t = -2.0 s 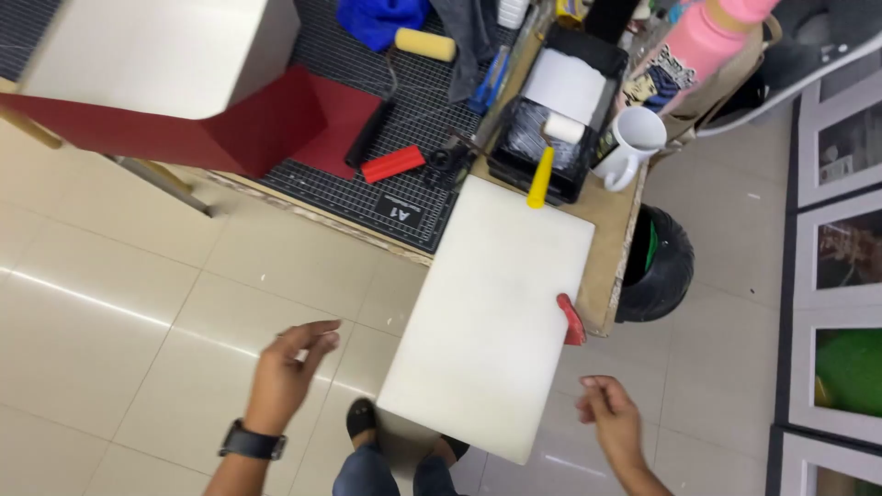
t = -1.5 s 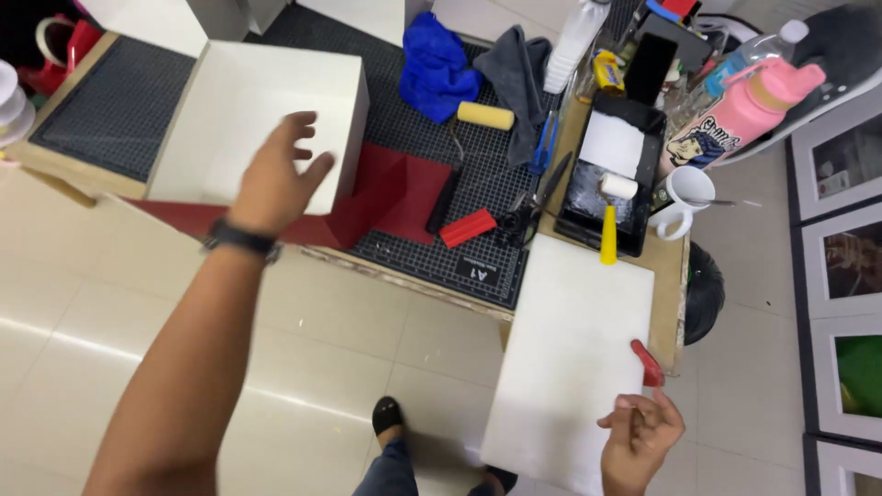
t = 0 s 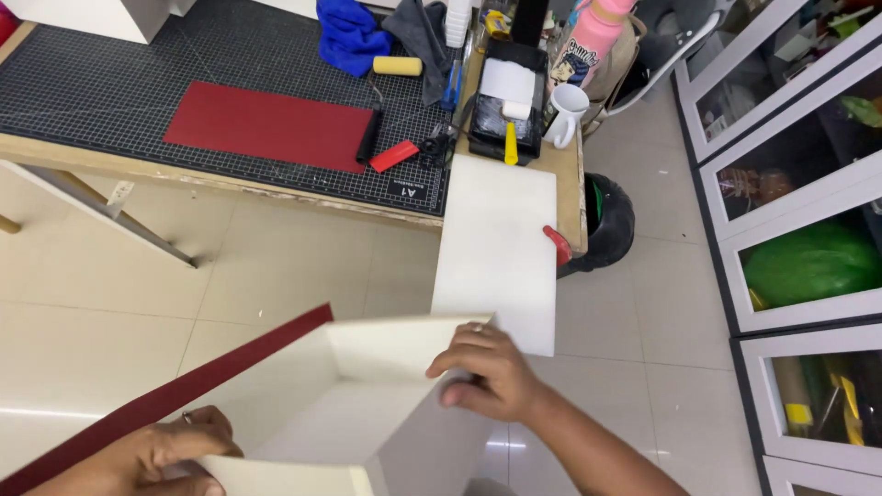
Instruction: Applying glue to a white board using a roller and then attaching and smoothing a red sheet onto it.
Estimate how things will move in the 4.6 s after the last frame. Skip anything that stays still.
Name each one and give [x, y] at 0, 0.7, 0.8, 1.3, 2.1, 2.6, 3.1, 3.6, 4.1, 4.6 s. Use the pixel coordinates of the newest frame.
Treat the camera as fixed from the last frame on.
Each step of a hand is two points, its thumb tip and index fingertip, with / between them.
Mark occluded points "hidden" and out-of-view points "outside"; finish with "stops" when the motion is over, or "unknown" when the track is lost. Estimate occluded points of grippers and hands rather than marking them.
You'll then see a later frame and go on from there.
white open box with red paper flap: [365, 406] [490, 335] [487, 326] [482, 318] [474, 324] [480, 328] stops
small glue roller with yellow handle: [511, 130] [511, 130] [511, 130] [512, 125] [521, 98] [509, 116] [520, 104] [517, 111] [520, 111] [517, 102]
left hand: [229, 486]/[211, 489] [438, 372]/[427, 289] [443, 358]/[429, 276] [443, 350]/[429, 269] [440, 317]/[439, 284] [443, 324]/[439, 290] [436, 325]/[435, 291] [432, 364]/[437, 290] [428, 335]/[435, 289] [434, 352]/[437, 287]
right hand: [442, 398]/[430, 372] [488, 302]/[506, 303] [486, 297]/[504, 298] [501, 131]/[518, 128] [514, 94]/[521, 89] [507, 102]/[508, 100] [519, 89]/[524, 89] [518, 98]/[519, 101] [525, 90]/[529, 97] [514, 91]/[519, 93]

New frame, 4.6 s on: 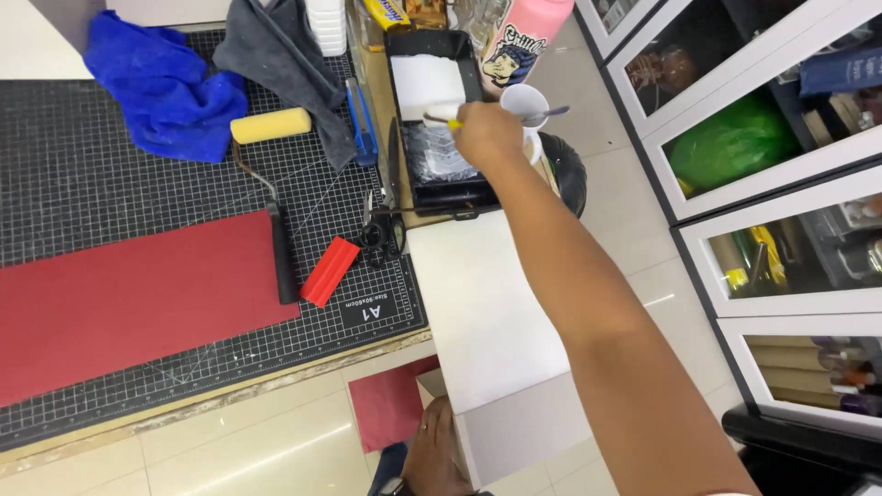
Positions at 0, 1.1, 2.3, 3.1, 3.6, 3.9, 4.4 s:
small glue roller with yellow handle: [451, 121] [675, 416] outside [525, 483] outside outside outside
left hand: [482, 475]/[453, 399] [490, 481]/[447, 395] [494, 485]/[455, 401] [487, 482]/[451, 402] [488, 481]/[449, 398] [486, 482]/[451, 398] [494, 488]/[446, 396]
right hand: [459, 131]/[463, 128] [680, 443]/[678, 406] outside/[589, 487] outside/[527, 464] outside outside outside

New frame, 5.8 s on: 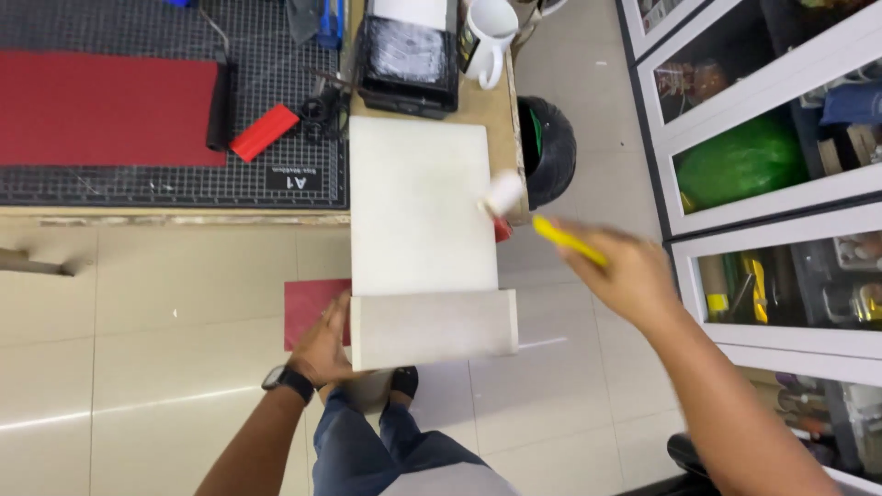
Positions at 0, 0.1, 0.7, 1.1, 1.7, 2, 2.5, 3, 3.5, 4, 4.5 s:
small glue roller with yellow handle: [535, 223] [504, 157] outside [411, 38] [411, 16] [417, 19] [413, 28] [423, 71] [426, 334] [438, 324] [395, 323]
left hand: [378, 371]/[353, 285] [376, 371]/[355, 286] [366, 368]/[355, 285] [370, 370]/[355, 288] [368, 368]/[354, 287] [368, 371]/[357, 289] [360, 369]/[354, 287] [371, 372]/[356, 283] [373, 366]/[354, 282] stops
right hand: [556, 248]/[555, 232] [526, 189]/[526, 168] [418, 10]/[418, 1] [423, 37]/[430, 40] [424, 19]/[430, 23] [431, 23]/[437, 30] [419, 30]/[430, 37] [450, 90]/[440, 64] [463, 346]/[444, 336] [476, 334]/[457, 326] [431, 333]/[416, 327]

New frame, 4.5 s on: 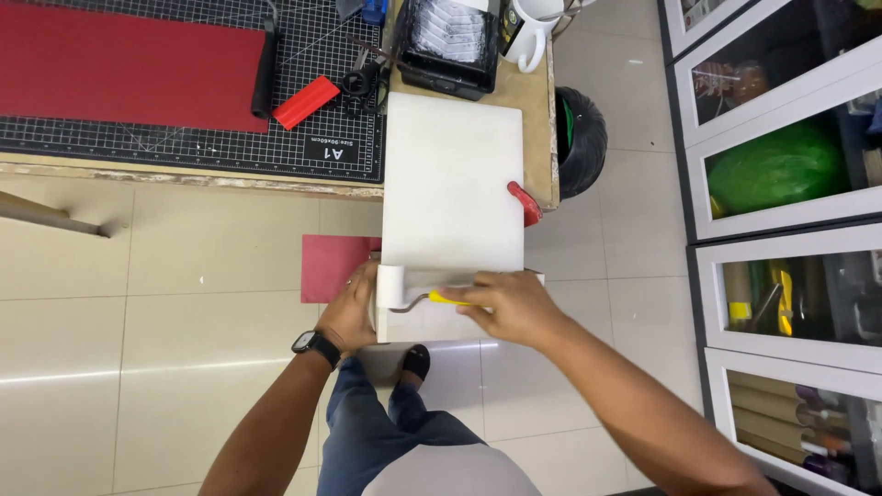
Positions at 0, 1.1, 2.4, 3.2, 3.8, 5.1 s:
small glue roller with yellow handle: [426, 296] [561, 294] [605, 305] [560, 339] [534, 342] [528, 328]
right hand: [460, 309]/[446, 302] [594, 303]/[576, 293] [639, 318]/[623, 307] [596, 351]/[575, 344] [569, 356]/[550, 347] [528, 362]/[535, 336]

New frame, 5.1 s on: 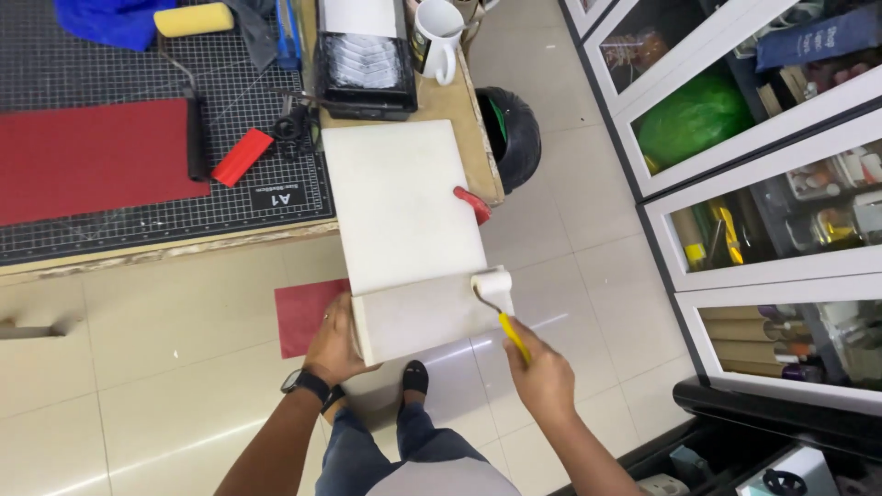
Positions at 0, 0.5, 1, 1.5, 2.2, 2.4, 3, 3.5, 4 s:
small glue roller with yellow handle: [502, 314] [394, 385] [354, 347] [347, 326] [370, 390] [391, 359] [432, 330] [430, 299] [442, 283]
right hand: [509, 345]/[510, 320] [425, 422]/[420, 387] [380, 387]/[386, 351] [374, 373]/[380, 337] [418, 430]/[405, 397] [440, 380]/[420, 365] [467, 337]/[442, 332] [459, 309]/[438, 303] [471, 291]/[458, 287]

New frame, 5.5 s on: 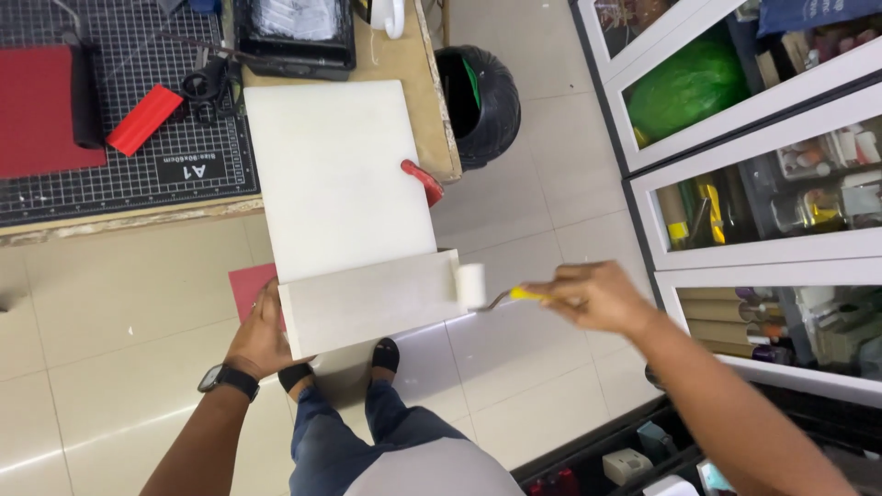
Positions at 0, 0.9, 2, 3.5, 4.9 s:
white open box with red paper flap: [369, 303] [320, 327] stops
small glue roller with yellow handle: [506, 293] [307, 5] [311, 25] stops
long red paper sheet: [39, 112] [39, 112] outside [427, 212] [446, 239]
left hand: [319, 356]/[283, 275] [69, 348]/[64, 340] outside [417, 338]/[404, 300] [410, 356]/[374, 313]
right hand: [542, 303]/[528, 295] [322, 30]/[324, 6] outside [534, 362]/[520, 363] [648, 328]/[596, 301]

